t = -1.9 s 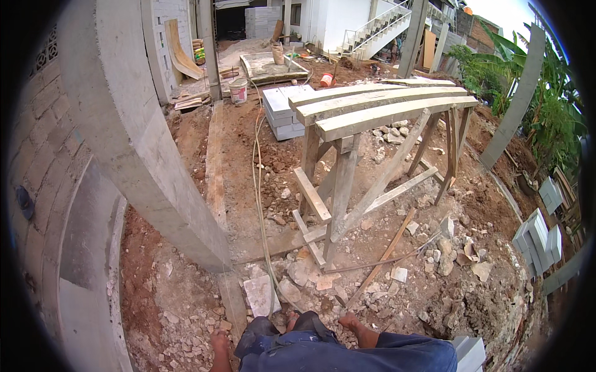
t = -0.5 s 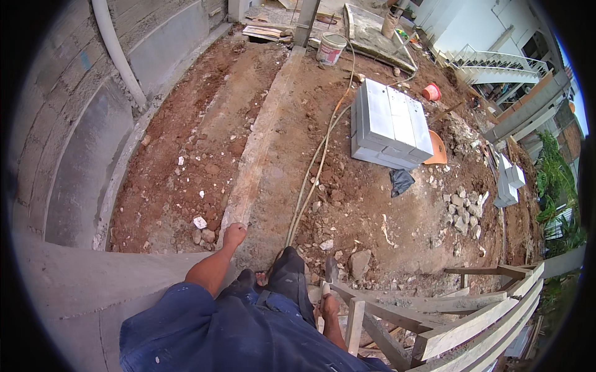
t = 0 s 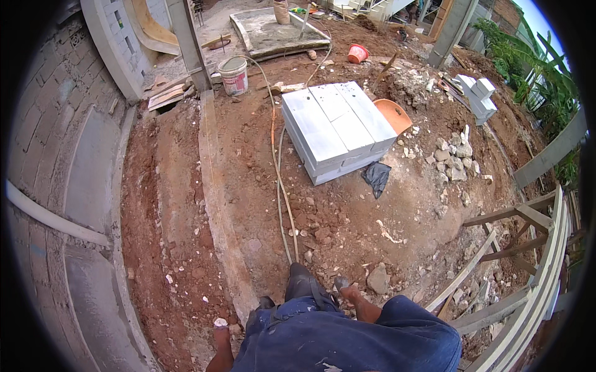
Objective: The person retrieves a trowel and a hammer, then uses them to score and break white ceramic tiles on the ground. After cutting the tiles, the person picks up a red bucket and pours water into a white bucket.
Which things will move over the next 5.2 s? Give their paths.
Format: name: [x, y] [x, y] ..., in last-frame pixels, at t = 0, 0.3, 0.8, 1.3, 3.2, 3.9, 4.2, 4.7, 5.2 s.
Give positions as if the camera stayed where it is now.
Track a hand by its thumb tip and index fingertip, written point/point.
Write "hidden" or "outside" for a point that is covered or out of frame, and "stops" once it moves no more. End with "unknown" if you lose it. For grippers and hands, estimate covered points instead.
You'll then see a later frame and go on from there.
metal trowel with wooden handle: [342, 284] [329, 197] [316, 144] [305, 100] [339, 79] [356, 69] [365, 58] [384, 42] [366, 42]
left hand: [225, 325]/[225, 325] [228, 250]/[228, 248] [201, 204]/[202, 207] [211, 112]/[210, 114] [274, 45]/[274, 48] [295, 30]/[294, 32] [306, 40]/[305, 42] [329, 32]/[328, 35] [335, 34]/[334, 36]
right hand: [339, 292]/[342, 293] [329, 218]/[332, 220] [315, 212]/[320, 216] [297, 113]/[301, 113] [333, 79]/[334, 82] [341, 69]/[344, 73] [358, 58]/[360, 60] [380, 45]/[382, 47] [367, 45]/[368, 46]

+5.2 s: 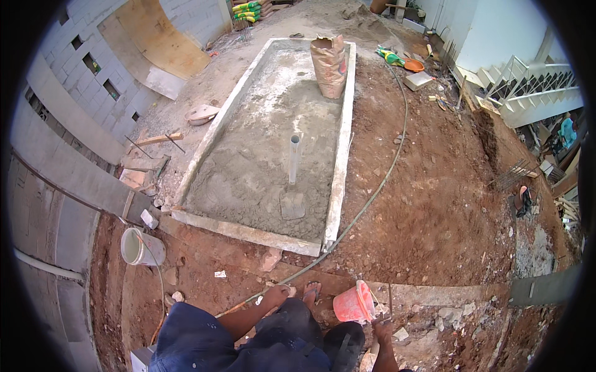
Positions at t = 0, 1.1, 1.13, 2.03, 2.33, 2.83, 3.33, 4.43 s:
metal trowel with wooden handle: [389, 305] [316, 304] [317, 303] [355, 298] [342, 299] [360, 316] [438, 340] [413, 278]
red bucket with white handle: [353, 304] [341, 311] [343, 310] [332, 291] [334, 303] [338, 319] [340, 305] [301, 271]
orange-red bucket without handle: hidden [332, 316] [334, 316] [337, 310] [340, 318] [355, 328] [386, 336] [380, 296]
left hand: [288, 294]/[288, 293] [288, 345]/[283, 329] [287, 346]/[282, 329] [343, 300]/[341, 300] [335, 303]/[334, 300] [350, 335]/[351, 325] [325, 302]/[328, 295] [277, 265]/[276, 256]
right hand: [372, 322]/[376, 323] [321, 318]/[325, 315] [321, 318]/[326, 316] [339, 313]/[341, 311] [336, 320]/[340, 319] [348, 340]/[353, 343] [417, 365]/[418, 362] [404, 306]/[407, 306]

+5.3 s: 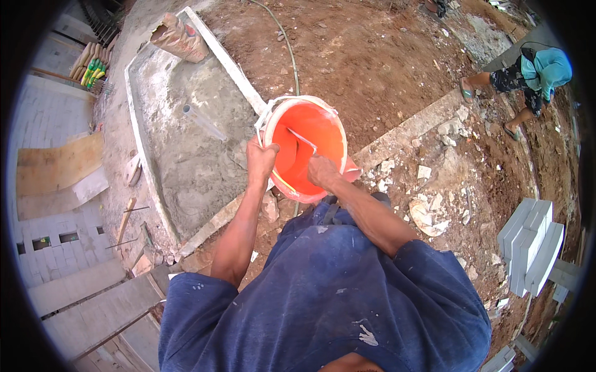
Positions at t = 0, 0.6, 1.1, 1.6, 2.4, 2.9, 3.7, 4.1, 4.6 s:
metal trowel with wooden handle: [304, 142] [346, 143] [408, 185] [402, 149] [322, 136] [333, 175] [251, 211] [192, 222] [212, 233]
red bucket with white handle: [304, 148] [294, 107] outside outside [291, 301] [347, 337] [252, 339] [195, 337] [179, 317]
left hand: [275, 147]/[276, 135] [277, 105]/[278, 93] [338, 25]/[336, 25] [272, 46]/[262, 50] [296, 301]/[293, 305] [347, 346]/[347, 351] [266, 354]/[272, 354] [205, 349]/[207, 352] [179, 320]/[176, 320]
right hand: [312, 172]/[315, 168] [352, 167]/[347, 166] [404, 195]/[396, 197] [401, 166]/[398, 169] [339, 143]/[343, 141] [332, 210]/[337, 206] [263, 213]/[270, 205] [201, 224]/[206, 222] [218, 245]/[227, 245]

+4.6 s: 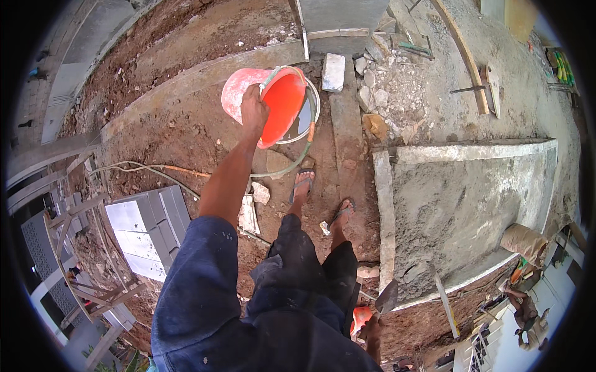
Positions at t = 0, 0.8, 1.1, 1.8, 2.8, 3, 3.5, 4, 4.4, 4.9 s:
metal trowel with wooden handle: [386, 299] [362, 251] [360, 253] [354, 232] [354, 240] [352, 233] [314, 140] [301, 131] [307, 113] [311, 112]
red bucket with white handle: [266, 105] [273, 103] [273, 104] [278, 108] [276, 106] [280, 106] [280, 107] [277, 105] [252, 99] [253, 126]
left hand: [259, 103]/[260, 90] [273, 100]/[273, 91] [272, 103]/[269, 88] [272, 98]/[268, 96] [272, 94]/[266, 94] [287, 83]/[272, 78] [277, 91]/[273, 90] [258, 87]/[255, 85] [211, 106]/[210, 99] [223, 144]/[224, 142]
right hand: [373, 313]/[368, 319] [350, 277]/[344, 281] [348, 276]/[342, 283] [344, 252]/[336, 260] [340, 262]/[333, 265] [336, 259]/[332, 263] [282, 151]/[282, 156] [258, 137]/[264, 136] [268, 138]/[276, 139] [286, 152]/[293, 146]

